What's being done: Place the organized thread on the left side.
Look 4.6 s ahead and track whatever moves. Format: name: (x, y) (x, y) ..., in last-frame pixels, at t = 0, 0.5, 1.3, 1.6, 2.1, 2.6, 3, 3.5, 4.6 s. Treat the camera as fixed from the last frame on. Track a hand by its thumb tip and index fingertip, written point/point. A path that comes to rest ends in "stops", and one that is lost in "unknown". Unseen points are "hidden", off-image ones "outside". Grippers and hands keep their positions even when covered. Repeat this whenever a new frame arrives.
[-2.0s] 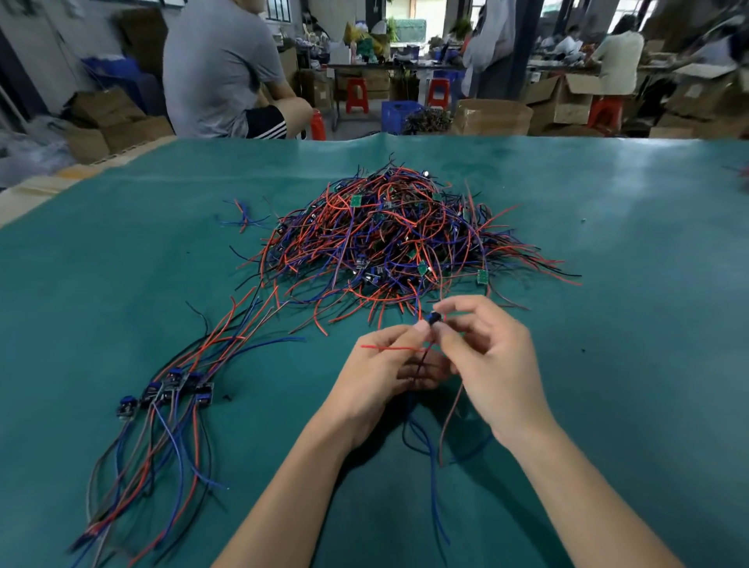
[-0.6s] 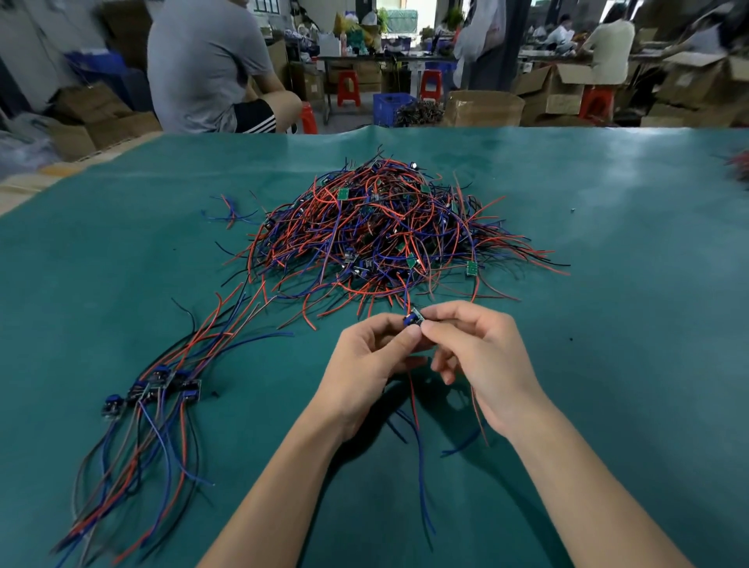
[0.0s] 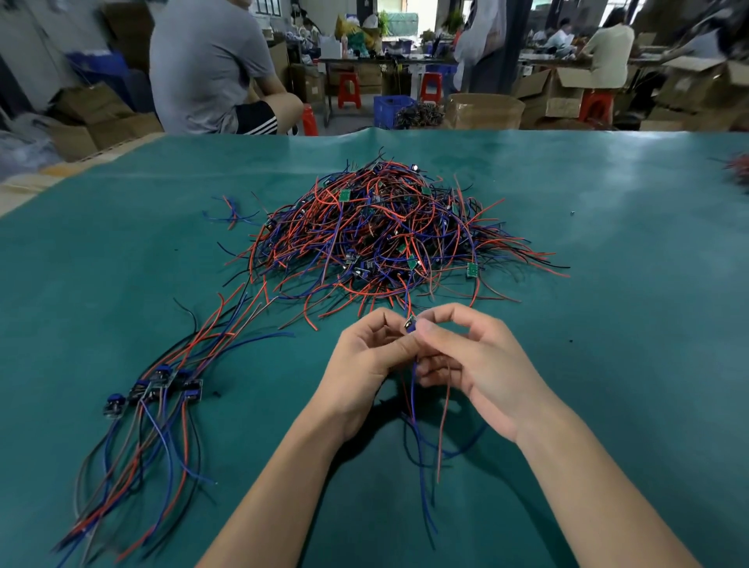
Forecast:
small circuit board with blue and brown wires: (411, 326) (411, 328) (565, 334) stops
small circuit board with colored wires: hidden hidden hidden hidden (379, 216) (406, 325) (407, 338) (412, 346) (434, 329)
small circuit board with colored wires: hidden hidden hidden hidden (356, 203) (394, 304) (390, 288) (420, 313) (420, 313)
left hand: (428, 337)/(413, 336) (422, 335)/(412, 338) (426, 339)/(431, 341) (425, 338)/(431, 340) (418, 338)/(423, 333) (399, 314)/(419, 327) (417, 333)/(424, 328) (434, 360)/(440, 352) (422, 341)/(424, 354)
right hand: (414, 330)/(415, 326) (433, 335)/(424, 348) (537, 278)/(536, 265) (382, 236)/(385, 199) (402, 208)/(398, 217) (408, 374)/(383, 369) (477, 300)/(471, 304) (418, 329)/(425, 338) (588, 280)/(587, 283)

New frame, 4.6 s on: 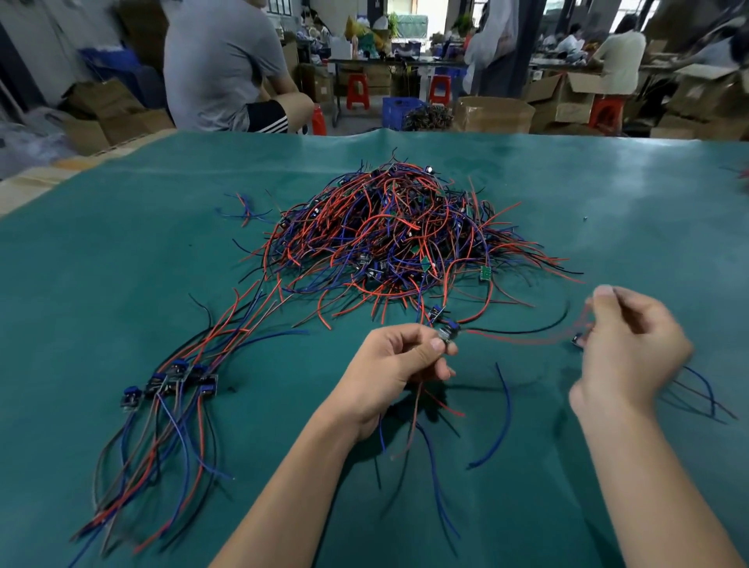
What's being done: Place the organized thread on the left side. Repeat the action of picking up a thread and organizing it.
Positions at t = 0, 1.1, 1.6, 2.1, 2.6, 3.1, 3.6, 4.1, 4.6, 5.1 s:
small circuit board with colored wires: (448, 331) (452, 325) (553, 220) (134, 379) stops
small circuit board with colored wires: (437, 316) (437, 316) (437, 316) (437, 313) (438, 309) (527, 262) (438, 316) (445, 328) (459, 339) (449, 329)
left hand: (439, 342)/(441, 355) (443, 340)/(450, 361) (456, 361)/(463, 376) (432, 350)/(439, 344) (438, 351)/(440, 344) (427, 354)/(445, 334) (441, 331)/(451, 345) (440, 340)/(449, 355) (455, 353)/(456, 368) (442, 342)/(448, 356)
right hand: (608, 286)/(607, 289) (441, 332)/(445, 305) (561, 189)/(567, 180) (262, 297)/(287, 300) (427, 322)/(433, 302) (531, 274)/(533, 256) (438, 333)/(438, 310) (458, 315)/(461, 306) (510, 297)/(511, 287) (624, 280)/(629, 271)

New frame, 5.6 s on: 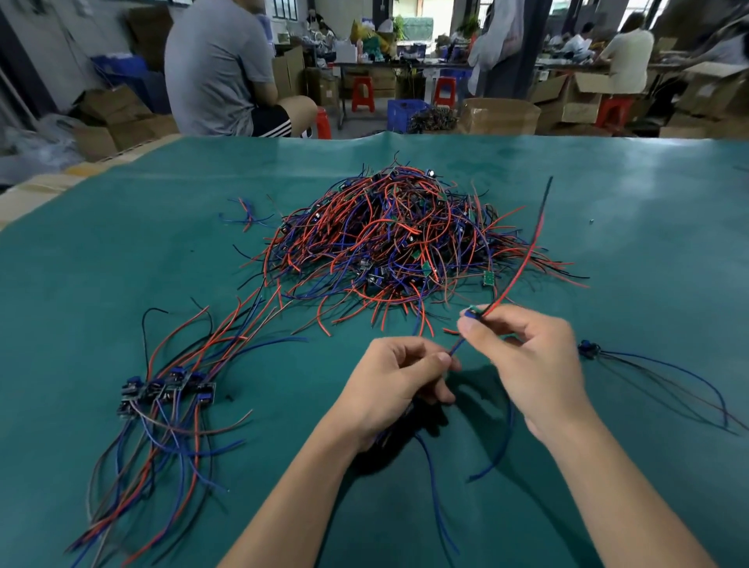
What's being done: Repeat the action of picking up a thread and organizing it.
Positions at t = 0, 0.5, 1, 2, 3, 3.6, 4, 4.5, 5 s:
small circuit board with colored wires: (472, 315) (574, 189) (132, 412) stops
small circuit board with colored wires: hidden hidden hidden (426, 266) (462, 332) (446, 338) stops
left hand: (450, 356)/(460, 369) (447, 363)/(456, 366) (415, 367)/(422, 359) (407, 314)/(436, 330) (447, 348)/(458, 367) (441, 347)/(443, 360) (443, 351)/(455, 363) (444, 352)/(453, 358) (440, 336)/(446, 358)
right hand: (464, 320)/(462, 315) (572, 188)/(574, 186) (300, 261)/(305, 235) (462, 319)/(463, 298) (445, 338)/(444, 329) (459, 332)/(459, 323) (466, 330)/(465, 321) (462, 328)/(450, 323) (462, 326)/(452, 324)

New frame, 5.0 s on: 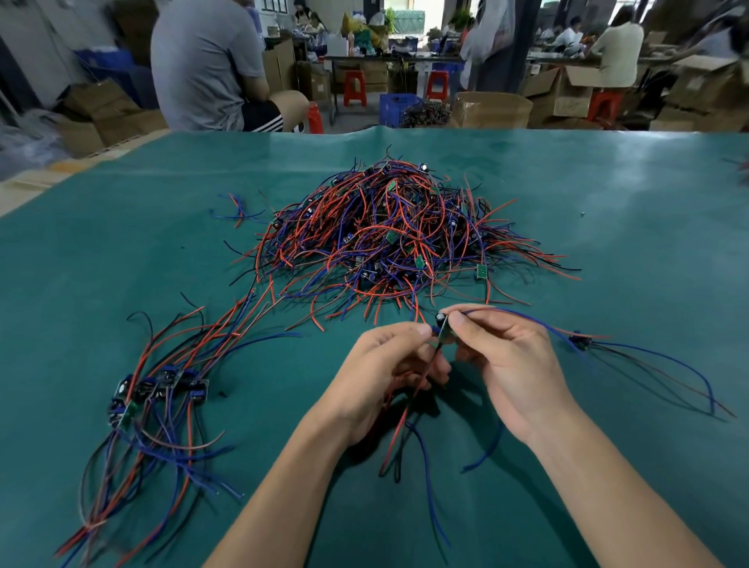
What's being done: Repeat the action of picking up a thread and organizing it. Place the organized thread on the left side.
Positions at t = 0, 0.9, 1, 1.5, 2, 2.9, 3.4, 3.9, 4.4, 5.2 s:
small circuit board with colored wires: (442, 327) (441, 350) (442, 350) (431, 337) (436, 330) (657, 292) (558, 275) (124, 418) stops
small circuit board with colored wires: hidden hidden hidden hidden hidden hidden hidden hidden (433, 262) (431, 326)
left hand: (433, 330)/(439, 352) (439, 358)/(440, 368) (436, 356)/(436, 371) (429, 352)/(435, 346) (433, 348)/(440, 359) (431, 354)/(446, 363) (416, 370)/(435, 351) (422, 364)/(436, 359) (420, 366)/(436, 356) (434, 333)/(444, 346)
right hand: (454, 320)/(445, 318) (443, 337)/(443, 337) (442, 335)/(443, 335) (606, 289)/(603, 288) (433, 336)/(436, 321) (678, 271)/(665, 280) (543, 244)/(538, 255) (293, 273)/(303, 282) (425, 269)/(424, 260) (436, 339)/(428, 319)

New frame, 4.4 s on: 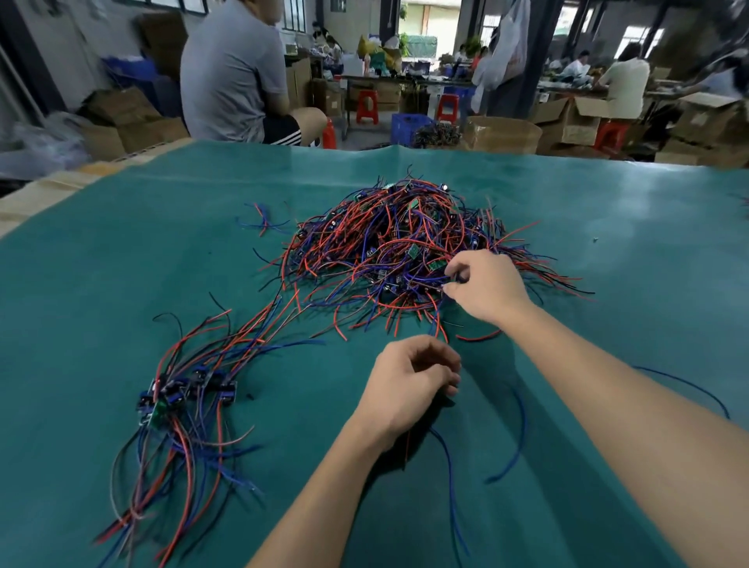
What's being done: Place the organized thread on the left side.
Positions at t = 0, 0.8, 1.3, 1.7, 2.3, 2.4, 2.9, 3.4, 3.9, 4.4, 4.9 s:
small circuit board with colored wires: (452, 279) (451, 340) (448, 337) (454, 334) (472, 348) (472, 346) (471, 328) (503, 228) (184, 410) stops
small circuit board with colored wires: hidden hidden hidden hidden hidden hidden hidden hidden hidden (523, 276) (454, 351)
left hand: (441, 378)/(457, 369) (458, 346)/(466, 360) (454, 352)/(448, 349) (459, 354)/(458, 358) (464, 369)/(470, 375) (463, 367)/(470, 373) (459, 361)/(468, 372) (463, 373)/(473, 383) (456, 369)/(463, 355) (454, 364)/(466, 363) (452, 356)/(452, 352)
right hand: (445, 285)/(444, 276) (458, 353)/(452, 333) (452, 340)/(452, 327) (462, 328)/(460, 330) (562, 299)/(570, 307) (590, 303)/(595, 309) (461, 329)/(459, 332) (502, 207)/(502, 242) (439, 262)/(426, 260) (515, 268)/(521, 264) (454, 341)/(455, 320)

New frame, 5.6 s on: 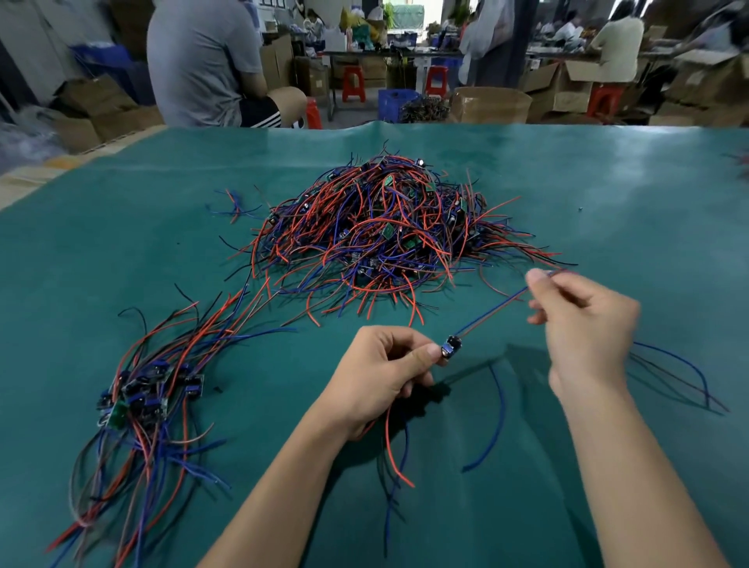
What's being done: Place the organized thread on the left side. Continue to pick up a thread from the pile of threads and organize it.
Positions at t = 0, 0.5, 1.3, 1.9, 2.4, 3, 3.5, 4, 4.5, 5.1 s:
small circuit board with colored wires: (451, 347) (436, 316) (399, 232) (134, 377) stops
small circuit board with colored wires: hidden hidden hidden hidden (435, 241) (471, 244) (386, 308) (424, 320) (412, 319) (449, 339)
left hand: (439, 349)/(443, 363) (424, 336)/(436, 336) (433, 357)/(441, 357) (427, 355)/(438, 352) (426, 354)/(439, 352) (423, 347)/(436, 341) (400, 312)/(427, 330) (425, 328)/(437, 368) (416, 332)/(435, 353) (438, 341)/(445, 368)
right hand: (534, 273)/(536, 281) (424, 323)/(424, 319) (394, 233)/(388, 246) (425, 238)/(414, 221) (419, 257)/(423, 234) (484, 246)/(474, 251) (387, 412)/(393, 441) (439, 336)/(434, 350) (442, 325)/(436, 330) (460, 320)/(462, 327)

